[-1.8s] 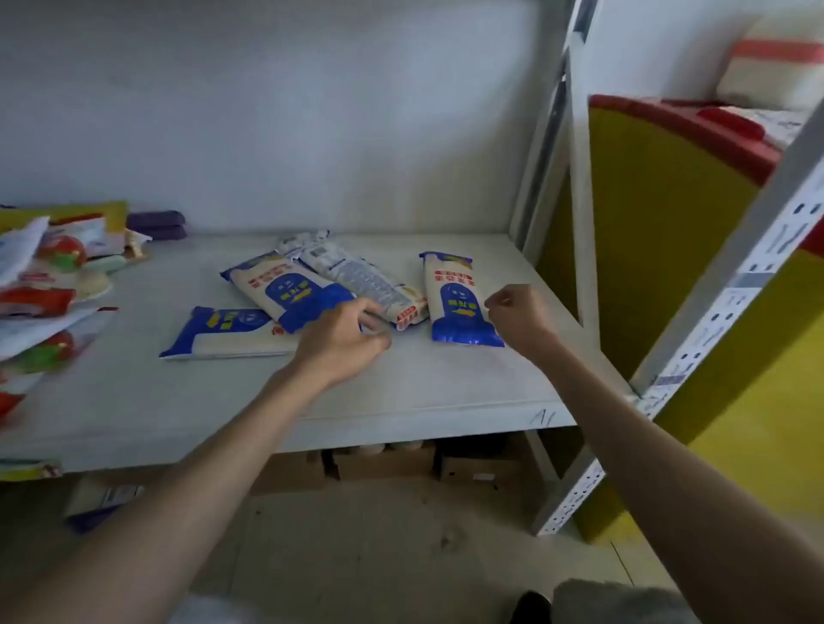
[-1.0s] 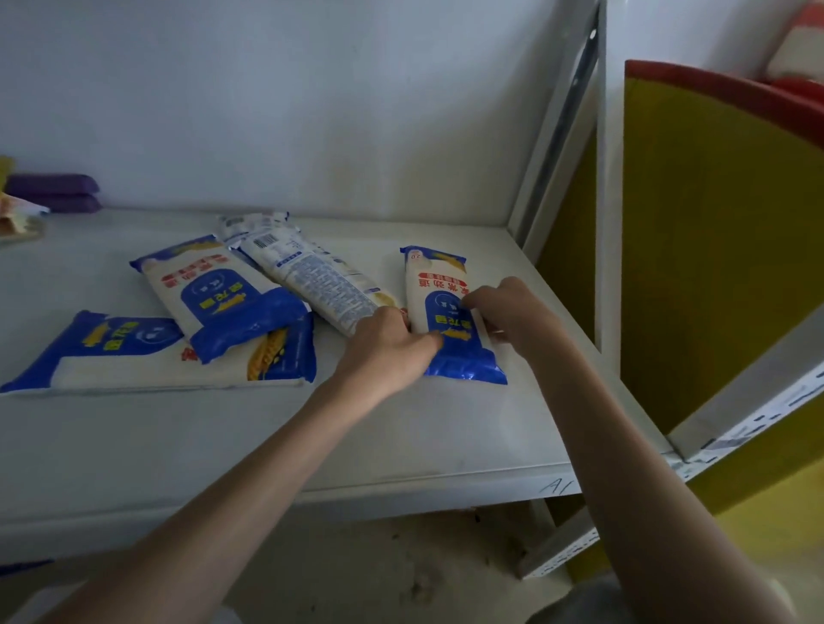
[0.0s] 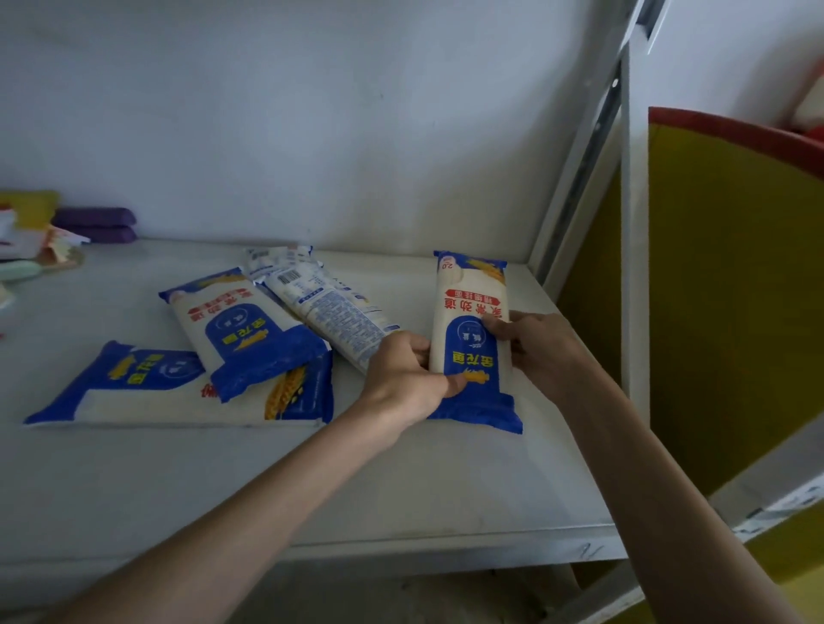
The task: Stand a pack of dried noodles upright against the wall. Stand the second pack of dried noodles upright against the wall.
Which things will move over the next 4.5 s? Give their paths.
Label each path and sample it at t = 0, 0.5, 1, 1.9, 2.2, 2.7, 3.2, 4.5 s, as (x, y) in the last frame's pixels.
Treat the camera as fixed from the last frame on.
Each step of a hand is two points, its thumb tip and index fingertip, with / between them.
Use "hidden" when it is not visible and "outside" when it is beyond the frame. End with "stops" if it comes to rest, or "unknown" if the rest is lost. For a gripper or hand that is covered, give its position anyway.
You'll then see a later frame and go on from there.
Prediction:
blue and white noodle pack: (471, 337) (495, 293) (479, 276) (462, 241) (450, 226) (451, 209) (453, 202) (454, 202)
noodle pack with white printed back: (335, 315) (335, 315) (335, 315) (335, 315) (335, 315) (335, 315) (335, 315) (365, 318)
left hand: (472, 380)/(455, 358) (474, 368)/(446, 329) (492, 233)/(474, 224) (472, 209)/(453, 197) (447, 242)/(436, 219) (451, 215)/(441, 201) (450, 205)/(424, 200) (358, 268)/(342, 271)
right hand: (480, 321)/(496, 319) (506, 289)/(521, 271) (492, 274)/(506, 254) (463, 284)/(472, 264) (451, 267)/(462, 248) (449, 248)/(461, 231) (448, 255)/(474, 244) (373, 301)/(395, 304)

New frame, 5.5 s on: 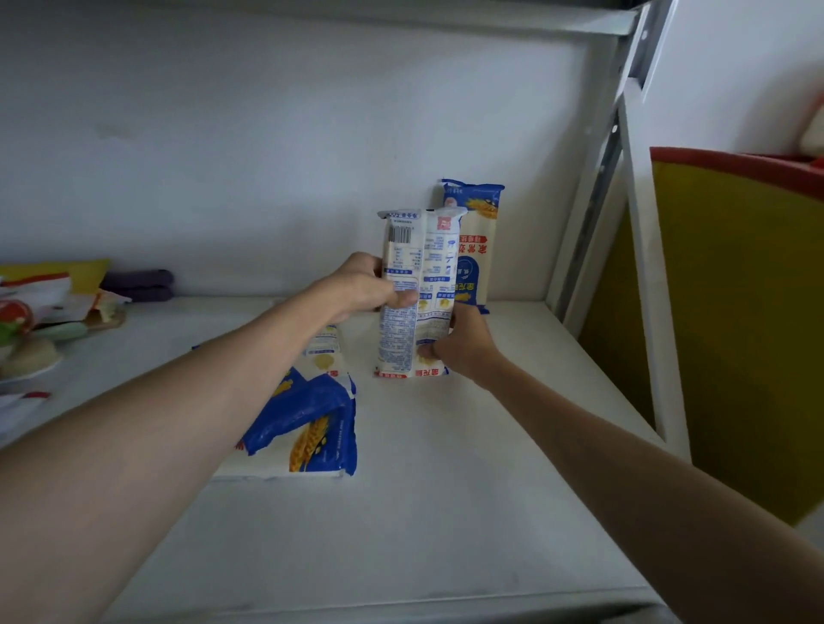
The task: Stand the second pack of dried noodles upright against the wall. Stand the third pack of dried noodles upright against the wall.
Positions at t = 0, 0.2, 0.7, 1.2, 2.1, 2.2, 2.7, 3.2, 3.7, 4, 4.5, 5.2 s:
noodle pack with white printed back: (420, 293) (410, 290) (407, 260) (409, 252) stops
blue and white noodle pack: (291, 396) (291, 396) (291, 396) (291, 396) (291, 396) (291, 396) (291, 396) (261, 382) (266, 376) (314, 347) (276, 355) (298, 303)
left hand: (414, 306)/(408, 280) (411, 291)/(400, 272) (406, 260)/(399, 244) (407, 261)/(395, 246) (407, 298)/(388, 286) (395, 302)/(382, 290) (242, 346)/(227, 347) (234, 364)/(221, 361) (246, 360)/(229, 353) (293, 332)/(278, 324) (254, 339)/(239, 330) (283, 275)/(272, 264)
right hand: (419, 351)/(424, 320) (412, 349)/(421, 317) (410, 311)/(419, 283) (411, 294)/(423, 274) (421, 294)/(432, 288) (423, 302)/(432, 291) (342, 349)/(343, 353) (279, 367)/(312, 361) (289, 359)/(313, 352) (342, 339)/(357, 337) (305, 345)/(316, 339) (330, 311)/(347, 310)

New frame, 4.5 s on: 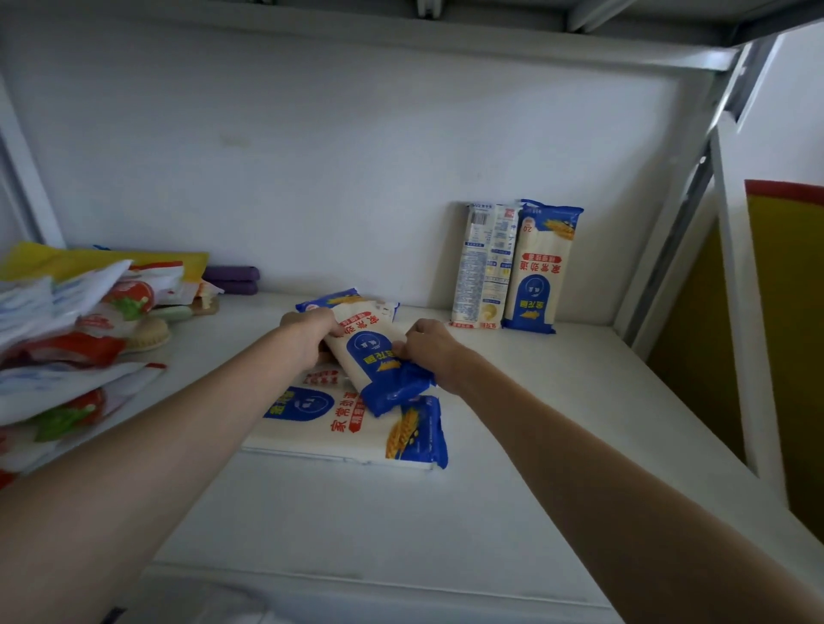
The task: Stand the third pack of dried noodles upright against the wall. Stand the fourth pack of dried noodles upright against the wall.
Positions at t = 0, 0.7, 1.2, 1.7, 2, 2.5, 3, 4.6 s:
blue and white noodle pack: (366, 350) (396, 303) (441, 287) (451, 286) (427, 268) (430, 258) stops
noodle pack with white printed back: (327, 368) (327, 368) (327, 368) (327, 368) (327, 368) (327, 368) (327, 368) (274, 352)
left hand: (344, 334)/(330, 324) (382, 276)/(370, 265) (442, 282)/(422, 254) (441, 299)/(428, 289) (419, 280)/(407, 272) (426, 281)/(419, 271) (432, 306)/(414, 287) (327, 344)/(312, 344)
right hand: (392, 343)/(400, 339) (422, 313)/(435, 314) (453, 326)/(466, 320) (431, 337)/(452, 315) (422, 320)/(436, 300) (444, 312)/(444, 288) (433, 312)/(449, 304) (353, 348)/(355, 344)

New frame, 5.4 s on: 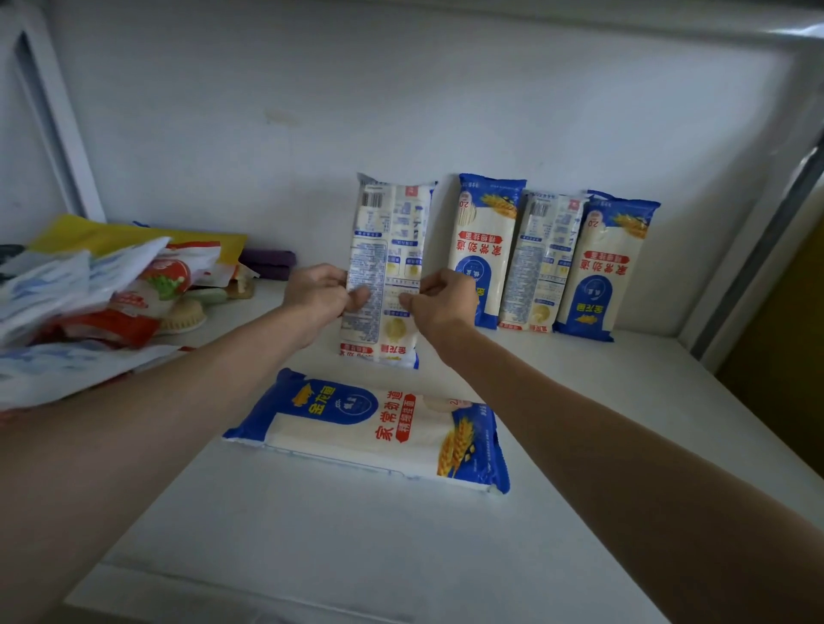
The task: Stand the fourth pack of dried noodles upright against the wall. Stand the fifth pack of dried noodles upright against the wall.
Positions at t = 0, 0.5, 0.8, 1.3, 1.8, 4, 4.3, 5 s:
noodle pack with white printed back: (386, 272) (391, 273) (402, 272) (406, 250) (410, 246) (416, 240) stops
blue and white noodle pack: (373, 427) (373, 427) (373, 427) (373, 427) (373, 427) (392, 425) (401, 350) (395, 300)
left hand: (372, 295)/(358, 285) (387, 257)/(370, 228) (401, 270)/(398, 245) (407, 245)/(399, 228) (405, 274)/(401, 242) (305, 379)/(295, 382) (365, 313)/(353, 324) (398, 303)/(386, 272)
right hand: (403, 298)/(418, 290) (405, 319)/(419, 301) (401, 336)/(406, 319) (406, 302)/(417, 291) (419, 289)/(426, 278) (402, 398)/(427, 384) (414, 337)/(436, 335) (385, 355)/(414, 332)

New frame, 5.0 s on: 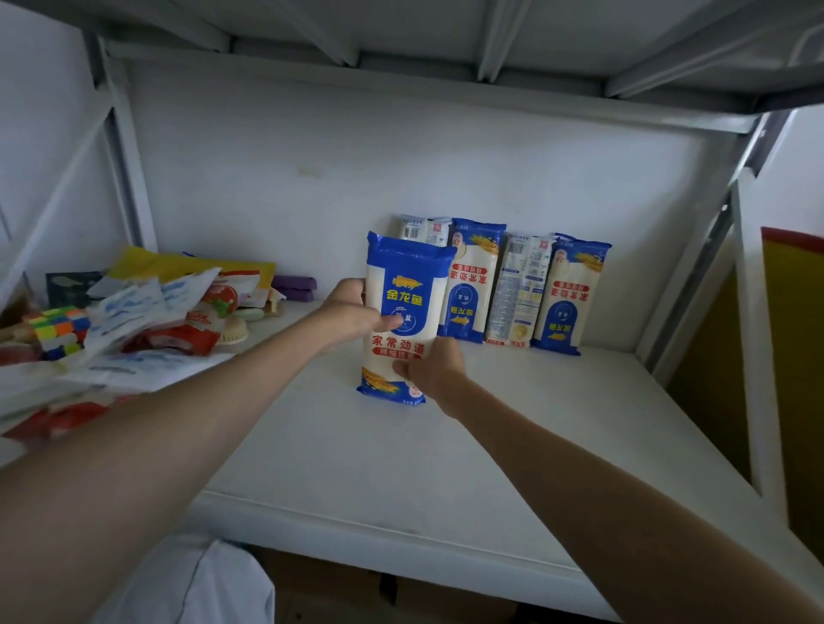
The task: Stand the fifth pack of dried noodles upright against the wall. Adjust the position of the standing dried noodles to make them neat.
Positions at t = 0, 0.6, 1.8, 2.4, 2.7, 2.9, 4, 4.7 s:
blue and white noodle pack: (403, 319) (365, 292) (367, 262) stops
left hand: (405, 321)/(396, 299) (359, 314)/(353, 285) (363, 276)/(356, 258) (447, 327)/(427, 297) (492, 334)/(486, 302) (498, 332)/(494, 303) (506, 331)/(508, 310) (508, 333)/(507, 314)
right hand: (395, 360)/(416, 343) (371, 343)/(381, 333) (379, 308)/(387, 298) (450, 327)/(455, 337) (529, 330)/(534, 333) (560, 338)/(564, 338) (572, 332)/(593, 317) (579, 333)/(586, 329)

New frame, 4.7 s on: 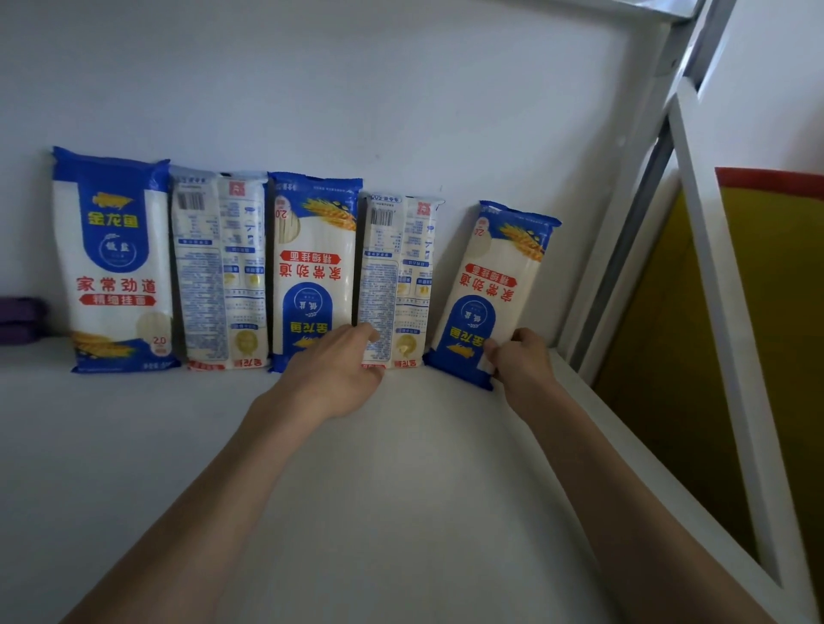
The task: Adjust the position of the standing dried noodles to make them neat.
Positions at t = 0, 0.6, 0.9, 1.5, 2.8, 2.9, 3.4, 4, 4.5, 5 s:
blue and white noodle pack: (489, 291) (452, 264) (407, 295) (435, 333) (471, 314) (473, 307) (465, 299) (478, 297) (477, 282) (479, 272)
left hand: (382, 361)/(381, 327) (435, 315)/(408, 287) (354, 258)/(356, 252) (384, 345)/(374, 327) (440, 361)/(428, 354) (445, 363)/(433, 354) (447, 368)/(440, 346) (461, 334)/(451, 330) (457, 341)/(458, 319) (382, 262)/(379, 256)
right hand: (488, 339)/(498, 331) (492, 316)/(479, 301) (485, 300)/(467, 296) (493, 293)/(469, 292) (466, 286)/(481, 282) (468, 282)/(482, 279) (460, 300)/(465, 284) (476, 341)/(495, 308) (474, 332)/(492, 301) (447, 321)/(464, 299)

